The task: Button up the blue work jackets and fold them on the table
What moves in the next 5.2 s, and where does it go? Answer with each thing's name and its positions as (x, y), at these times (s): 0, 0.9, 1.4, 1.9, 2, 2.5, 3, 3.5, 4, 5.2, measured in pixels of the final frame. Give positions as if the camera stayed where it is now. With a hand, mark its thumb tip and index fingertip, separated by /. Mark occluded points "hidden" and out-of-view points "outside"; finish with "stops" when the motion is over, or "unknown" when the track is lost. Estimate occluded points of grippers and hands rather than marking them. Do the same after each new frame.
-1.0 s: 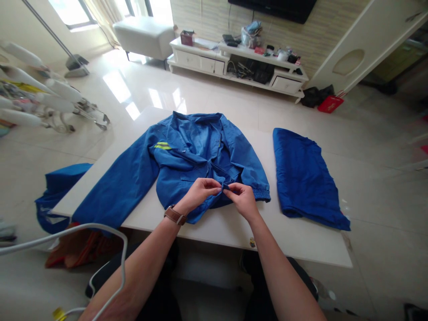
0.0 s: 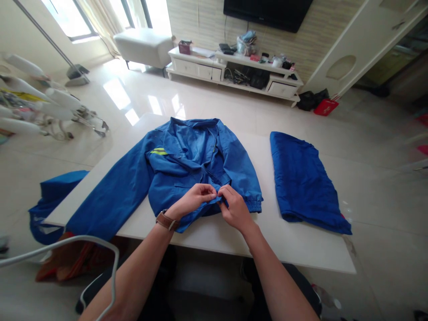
left hand: (221, 196)/(216, 197) (221, 194)/(217, 197) (219, 196)/(220, 195) (221, 190)/(221, 194) (222, 189)/(220, 193) (222, 193)/(217, 199) (224, 216)/(217, 219) (215, 197)/(207, 203) (215, 187)/(212, 191) (215, 188)/(211, 190)
right hand: (221, 200)/(218, 201) (218, 201)/(217, 204) (223, 195)/(222, 197) (229, 193)/(225, 194) (228, 194)/(222, 196) (221, 201)/(214, 202) (226, 191)/(228, 197) (216, 201)/(216, 203) (225, 189)/(225, 190) (219, 199)/(220, 197)

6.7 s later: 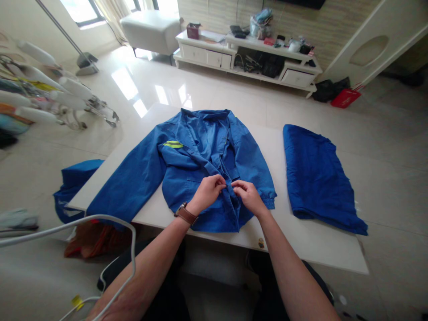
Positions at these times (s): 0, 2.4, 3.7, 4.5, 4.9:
orange-red cloth item: (95, 240) (125, 121) (128, 129) stops
left hand: (225, 186)/(226, 187) (131, 131)/(128, 129) (224, 185)/(224, 185) (225, 181)/(222, 182) (225, 185)/(226, 187)
right hand: (234, 189)/(230, 189) (217, 193)/(218, 196) (228, 185)/(227, 186) (230, 182)/(233, 184) (228, 184)/(228, 185)

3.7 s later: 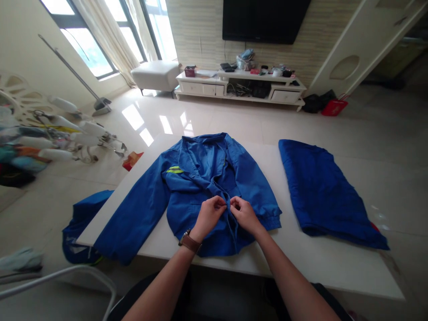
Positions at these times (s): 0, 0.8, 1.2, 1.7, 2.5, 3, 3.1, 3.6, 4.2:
left hand: (226, 207)/(226, 207) (226, 204)/(224, 204) (227, 207)/(228, 209) (229, 206)/(229, 208) (232, 213)/(223, 202) (236, 213)/(226, 201) (237, 217)/(224, 200) (232, 213)/(235, 211) (238, 221)/(240, 209)
right hand: (229, 207)/(229, 207) (231, 204)/(234, 205) (230, 206)/(230, 207) (231, 208)/(229, 207) (228, 209)/(232, 210) (230, 211)/(232, 206) (233, 213)/(234, 203) (236, 208)/(239, 205) (243, 206)/(247, 204)

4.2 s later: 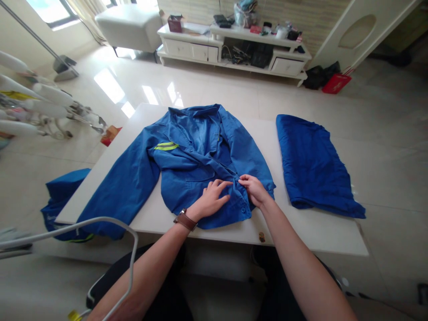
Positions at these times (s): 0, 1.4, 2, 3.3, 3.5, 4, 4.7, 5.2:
left hand: (230, 197)/(233, 185) (222, 184)/(227, 182) (222, 195)/(210, 179) (220, 213)/(214, 212) (218, 200)/(215, 202) (223, 195)/(212, 202) (221, 194)/(217, 198) (224, 210)/(227, 210)
right hand: (236, 182)/(240, 180) (236, 179)/(238, 179) (248, 179)/(249, 181) (227, 190)/(226, 189) (221, 198)/(225, 191) (226, 191)/(224, 193) (222, 195)/(222, 197) (233, 181)/(235, 185)

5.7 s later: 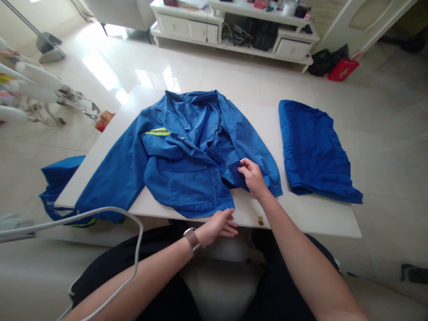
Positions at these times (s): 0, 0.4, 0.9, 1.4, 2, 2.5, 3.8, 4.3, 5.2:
left hand: (235, 209)/(234, 218) (222, 192)/(216, 195) (224, 189)/(219, 187) (225, 189)/(220, 189) (226, 188)/(225, 183) (227, 188)/(224, 188) (225, 183)/(226, 183) (221, 179)/(220, 177) (219, 179)/(217, 177)
right hand: (237, 168)/(239, 168) (231, 179)/(232, 179) (225, 187)/(221, 187) (224, 189)/(220, 189) (225, 184)/(225, 187) (226, 186)/(227, 188) (228, 184)/(227, 187) (223, 179)/(227, 185) (223, 176)/(226, 182)

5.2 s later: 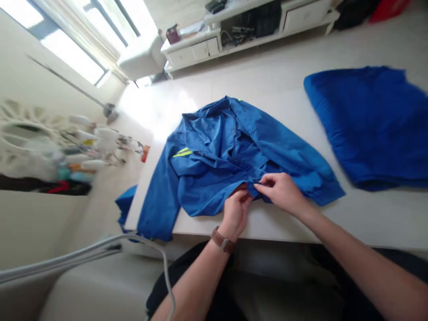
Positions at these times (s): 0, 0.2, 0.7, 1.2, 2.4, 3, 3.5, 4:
left hand: (248, 188)/(246, 185) (254, 189)/(251, 185) (256, 187)/(254, 182) (254, 184)/(253, 180) (252, 180)/(252, 181) (255, 179)/(253, 179) (261, 184)/(262, 185) (262, 187)/(263, 187)
right hand: (252, 184)/(258, 190) (251, 184)/(258, 190) (256, 185)/(257, 188) (257, 186)/(255, 181) (255, 180)/(251, 178) (258, 176)/(252, 177) (260, 179)/(257, 182) (264, 179)/(262, 185)

